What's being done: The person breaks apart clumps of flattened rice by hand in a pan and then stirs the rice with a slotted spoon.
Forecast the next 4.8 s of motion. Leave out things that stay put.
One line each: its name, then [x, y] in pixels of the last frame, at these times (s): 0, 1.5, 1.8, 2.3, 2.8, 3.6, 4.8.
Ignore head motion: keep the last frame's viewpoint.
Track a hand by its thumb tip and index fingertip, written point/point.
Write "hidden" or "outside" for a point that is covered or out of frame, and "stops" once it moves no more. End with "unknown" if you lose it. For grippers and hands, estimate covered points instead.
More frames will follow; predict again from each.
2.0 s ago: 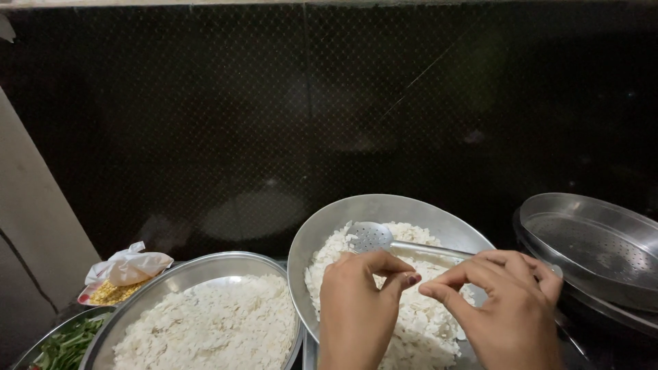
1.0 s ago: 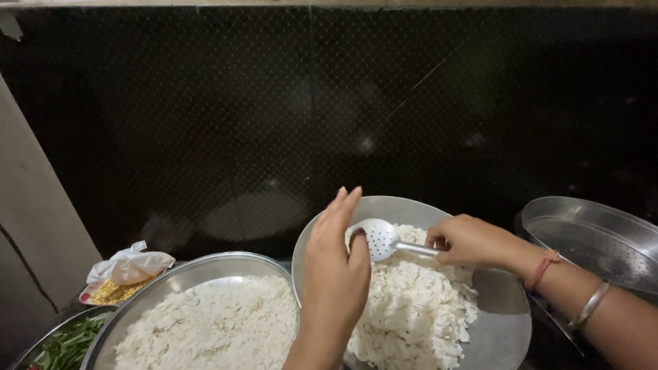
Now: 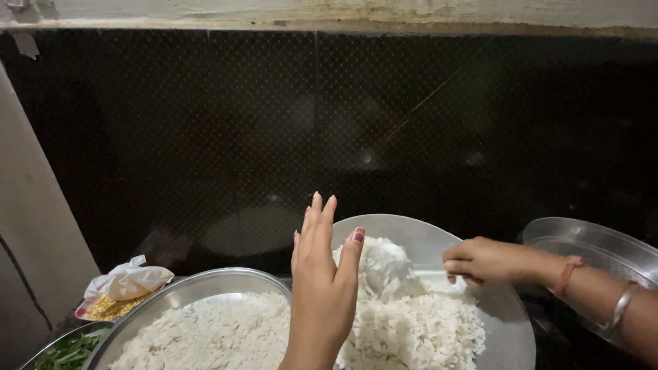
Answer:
slotted metal spoon: [437, 275] [495, 258] [507, 297] [440, 276] [459, 258] [450, 266] [477, 299]
left hand: [355, 231]/[330, 202] [349, 234]/[331, 206] [348, 237]/[331, 208] [345, 237]/[328, 209] [344, 238]/[327, 209] [328, 241]/[309, 212] [347, 239]/[331, 208]
right hand: [445, 266]/[455, 282] [524, 254]/[510, 250] [540, 293]/[518, 291] [473, 283]/[443, 276] [501, 266]/[470, 257] [454, 276]/[432, 275] [489, 310]/[467, 304]

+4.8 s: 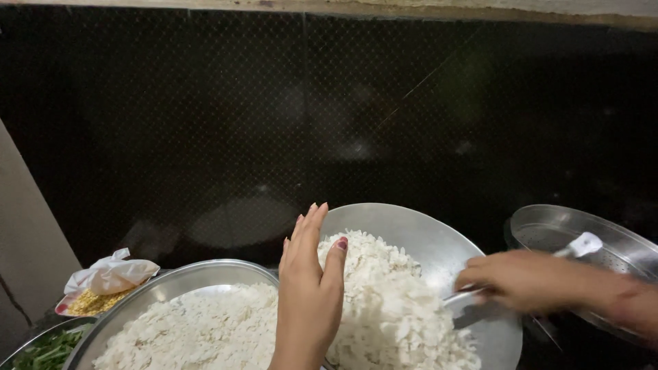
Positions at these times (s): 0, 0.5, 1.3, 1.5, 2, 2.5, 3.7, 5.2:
slotted metal spoon: [468, 295] [450, 267] [416, 335] [429, 323] [440, 249] [456, 302] [440, 201] [434, 266]
left hand: [339, 238]/[322, 205] [334, 238]/[321, 208] [337, 237]/[327, 212] [336, 239]/[328, 211] [334, 243]/[328, 214] [333, 242]/[326, 215] [340, 248]/[333, 222] [337, 251]/[332, 226]
right hand: [479, 305]/[457, 299] [468, 267]/[469, 281] [490, 340]/[421, 325] [495, 356]/[439, 320] [484, 259]/[460, 243] [474, 313]/[453, 301] [473, 196]/[431, 187] [448, 275]/[445, 274]

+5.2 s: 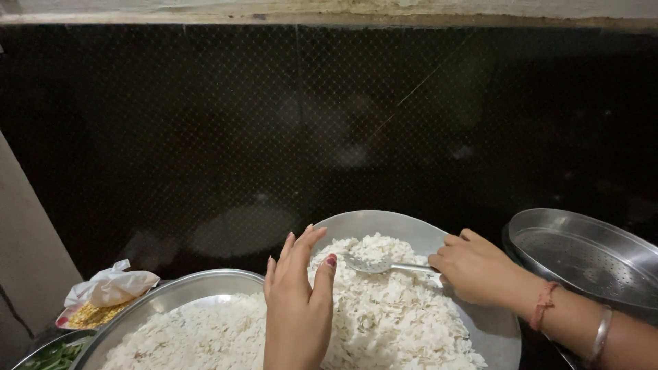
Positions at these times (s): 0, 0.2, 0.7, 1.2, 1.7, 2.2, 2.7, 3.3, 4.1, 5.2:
slotted metal spoon: [422, 269] [424, 284] stops
left hand: [328, 256]/[324, 231] [333, 257]/[328, 232] [365, 260]/[367, 251] [412, 285]/[410, 281] [403, 281]/[405, 278] [397, 282]/[391, 275] [403, 291]/[405, 288] [401, 284]/[399, 281] [395, 285]/[395, 279] [426, 308]/[412, 282]
right hand: [443, 277]/[439, 276] [417, 282]/[412, 267] [420, 281]/[410, 268] [418, 291]/[418, 275] [416, 291]/[419, 285] [413, 293]/[409, 283] [417, 299]/[414, 284] [423, 295]/[421, 285] [429, 303]/[430, 294] [430, 319]/[420, 299]

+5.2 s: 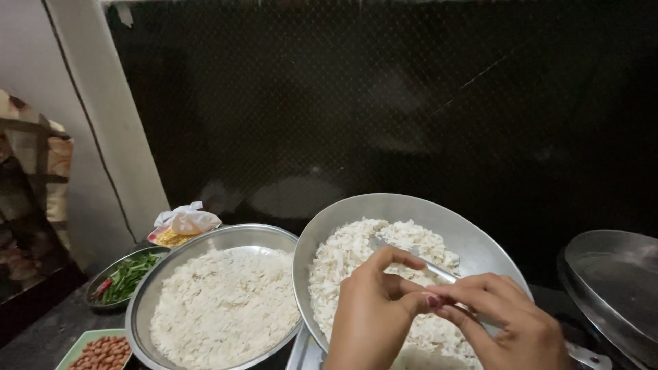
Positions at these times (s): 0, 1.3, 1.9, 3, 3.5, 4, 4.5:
slotted metal spoon: [448, 275] [448, 275] [448, 275] [448, 275] [448, 275] [461, 287] [467, 201]
left hand: [429, 296]/[422, 269] [454, 289]/[449, 304] [438, 282]/[439, 301] [414, 268]/[410, 273] [366, 251]/[382, 213] [363, 257]/[373, 190] [344, 248]/[355, 191]
right hand: [445, 317]/[440, 295] [469, 302]/[468, 296] [460, 290]/[455, 286] [456, 293]/[465, 287] [459, 297]/[448, 266] [468, 305]/[467, 290] [503, 200]/[483, 188]

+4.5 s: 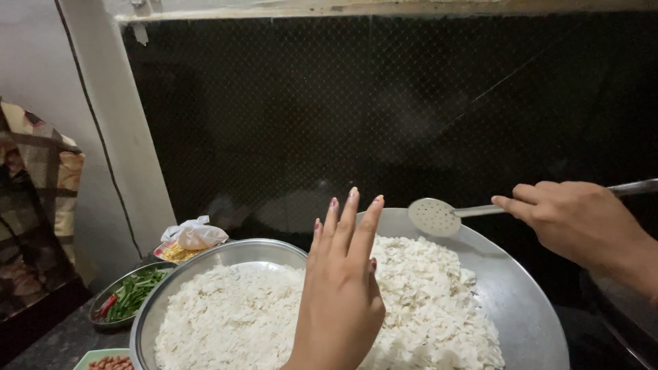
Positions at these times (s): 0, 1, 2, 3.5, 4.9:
slotted metal spoon: [488, 210] [539, 236] [486, 259] [531, 234] [569, 223]
left hand: [365, 260]/[376, 200] [373, 255]/[378, 200] [383, 259]/[393, 232] [386, 261]/[394, 237] [358, 223]/[358, 234]
right hand: [525, 208]/[502, 196] [558, 238]/[535, 229] [507, 257]/[495, 255] [598, 236]/[532, 222] [592, 237]/[564, 220]

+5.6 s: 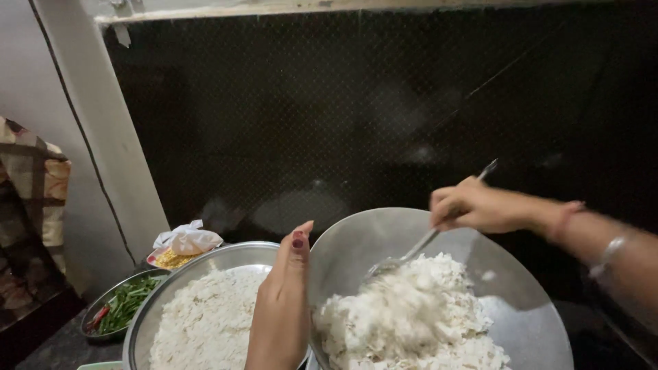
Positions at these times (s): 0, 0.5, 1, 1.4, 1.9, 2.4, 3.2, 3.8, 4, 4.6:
slotted metal spoon: [427, 238] [476, 242] [489, 248] [461, 266] [554, 243] [455, 298] [425, 319] [472, 325] [474, 295] [493, 222]
left hand: [297, 226]/[307, 226] [329, 229]/[344, 227] [333, 227]/[345, 230] [334, 226]/[340, 229] [341, 223]/[344, 229] [340, 227]/[346, 230] [342, 226]/[346, 225] [343, 231]/[345, 226] [343, 228]/[346, 225] [337, 227]/[341, 226]
right hand: [440, 230]/[434, 232] [493, 237]/[483, 240] [494, 244]/[488, 239] [474, 263]/[483, 276] [587, 239]/[571, 225] [473, 299]/[464, 300] [473, 329]/[421, 313] [511, 366]/[485, 326] [514, 335]/[486, 296] [548, 222]/[499, 211]

